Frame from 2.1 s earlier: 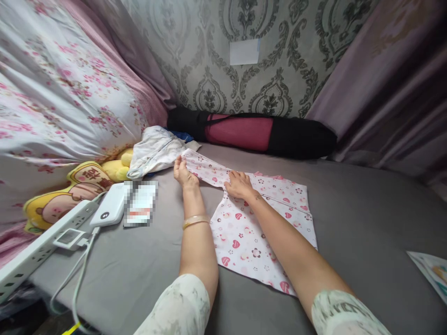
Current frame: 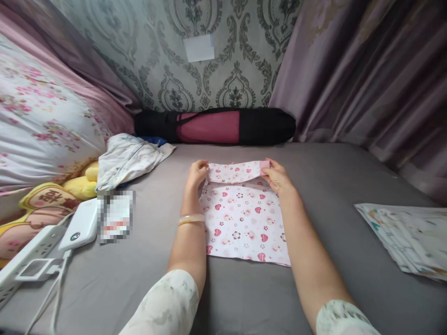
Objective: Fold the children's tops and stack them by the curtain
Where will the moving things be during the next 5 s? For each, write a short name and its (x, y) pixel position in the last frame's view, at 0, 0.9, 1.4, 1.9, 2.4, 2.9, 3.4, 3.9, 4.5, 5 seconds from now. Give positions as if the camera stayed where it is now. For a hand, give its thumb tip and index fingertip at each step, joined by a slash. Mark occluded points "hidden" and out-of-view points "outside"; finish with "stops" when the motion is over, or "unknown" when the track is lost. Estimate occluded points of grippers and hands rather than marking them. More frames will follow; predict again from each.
left hand: (205, 169)/(209, 163) (211, 175)/(215, 169) (218, 168)/(221, 162) (236, 175)/(235, 168) (226, 172)/(219, 165) (210, 171)/(208, 173) (211, 183)/(209, 181) (207, 181)/(207, 181) (233, 171)/(234, 166) (235, 172)/(230, 164)
right hand: (262, 171)/(264, 157) (270, 177)/(273, 170) (269, 169)/(268, 165) (240, 180)/(238, 172) (249, 177)/(256, 170) (260, 173)/(263, 169) (263, 169)/(265, 170) (263, 174)/(266, 172) (240, 177)/(239, 168) (242, 176)/(244, 168)

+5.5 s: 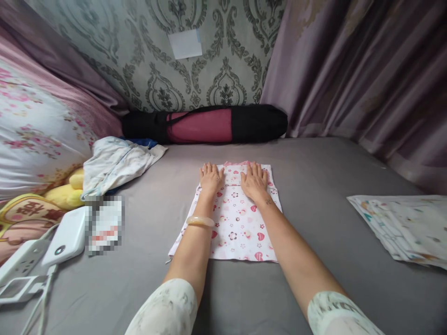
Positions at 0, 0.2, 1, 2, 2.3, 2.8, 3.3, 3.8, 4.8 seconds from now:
left hand: (222, 170)/(214, 165) (220, 170)/(211, 165) (216, 170)/(207, 165) (228, 175)/(229, 168) (224, 175)/(227, 169) (231, 177)/(227, 168) (218, 201)/(220, 188) (215, 263)/(214, 253) (182, 224)/(188, 221)
right hand: (243, 173)/(249, 165) (245, 174)/(253, 166) (255, 173)/(262, 166) (232, 177)/(231, 168) (228, 179)/(225, 170) (243, 179)/(248, 170) (252, 218)/(248, 201) (272, 264)/(267, 262) (287, 224)/(279, 223)

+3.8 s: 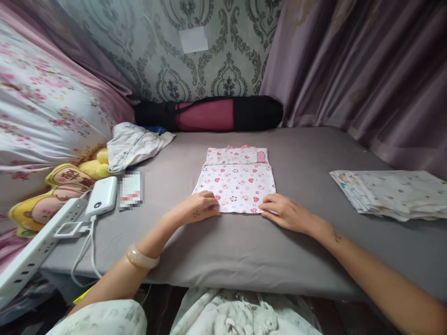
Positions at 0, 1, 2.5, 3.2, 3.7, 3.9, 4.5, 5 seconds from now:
pink patterned children's top: (236, 177) (236, 172) (236, 160) stops
left hand: (220, 213)/(219, 210) (194, 185)/(198, 185) (207, 147)/(206, 148) (205, 150)/(203, 157) (210, 166)/(202, 170) (208, 168)/(202, 172) (223, 154)/(223, 151) (232, 157)/(230, 151)
right hand: (263, 213)/(260, 214) (277, 186)/(271, 187) (265, 149)/(267, 153) (266, 149)/(268, 158) (265, 165)/(269, 170) (265, 166)/(269, 170) (245, 152)/(244, 149) (234, 159)/(232, 152)

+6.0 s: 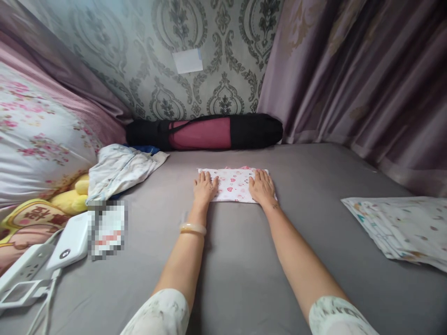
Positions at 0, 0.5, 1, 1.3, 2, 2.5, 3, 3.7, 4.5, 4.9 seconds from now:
left hand: (216, 178)/(209, 173) (231, 179)/(219, 172) (238, 186)/(228, 177) (227, 180)/(221, 175) (233, 180)/(228, 170) (232, 182)/(231, 174) (228, 180)/(226, 173) (226, 178)/(220, 171) (217, 175)/(208, 170) (214, 177)/(205, 173)
right hand: (252, 178)/(257, 171) (256, 177)/(261, 171) (255, 177)/(260, 171) (250, 178)/(255, 170) (244, 177)/(246, 168) (235, 182)/(234, 174) (232, 182)/(230, 174) (236, 178)/(239, 170) (250, 176)/(254, 169) (255, 177)/(260, 171)

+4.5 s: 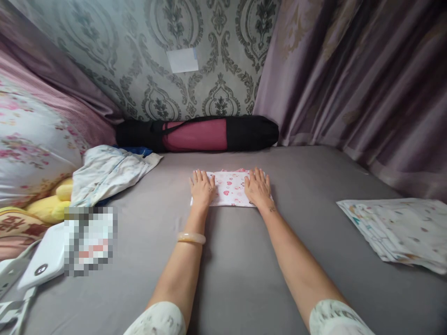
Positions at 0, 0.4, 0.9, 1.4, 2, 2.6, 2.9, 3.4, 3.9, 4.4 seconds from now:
left hand: (213, 178)/(204, 172) (210, 179)/(201, 175) (202, 175)/(202, 177) (191, 174)/(193, 169) (186, 179)/(187, 178) (183, 177)/(182, 178) (181, 178)/(181, 178) (183, 177)/(183, 178) (188, 176)/(188, 175) (199, 174)/(199, 174)
right hand: (247, 178)/(250, 171) (252, 179)/(257, 173) (244, 181)/(247, 173) (230, 183)/(233, 175) (209, 183)/(212, 174) (192, 182)/(194, 173) (192, 182)/(194, 174) (196, 186)/(200, 176) (213, 183)/(217, 174) (230, 182)/(234, 174)

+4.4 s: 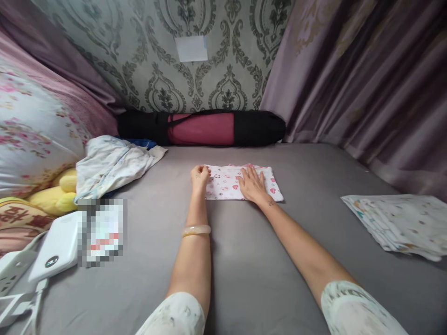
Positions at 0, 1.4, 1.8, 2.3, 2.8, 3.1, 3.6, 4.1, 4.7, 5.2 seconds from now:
pink patterned children's top: (240, 182) (241, 183) (240, 184) (242, 179) (247, 170) (243, 193) (243, 194) (241, 194) (237, 192) (237, 192)
left hand: (208, 168)/(209, 168) (219, 158)/(216, 155) (219, 173)/(219, 169) (217, 168)/(218, 166) (213, 171)/(216, 169) (206, 205)/(219, 198) (198, 204)/(210, 197) (198, 203)/(210, 194) (236, 185)/(236, 177) (236, 184)/(235, 176)
right hand: (240, 177)/(242, 169) (263, 170)/(260, 168) (263, 172)/(262, 170) (269, 166)/(266, 164) (282, 171)/(274, 169) (281, 201)/(271, 203) (283, 206)/(271, 205) (276, 198)/(264, 195) (239, 188)/(235, 178) (239, 187)/(237, 177)

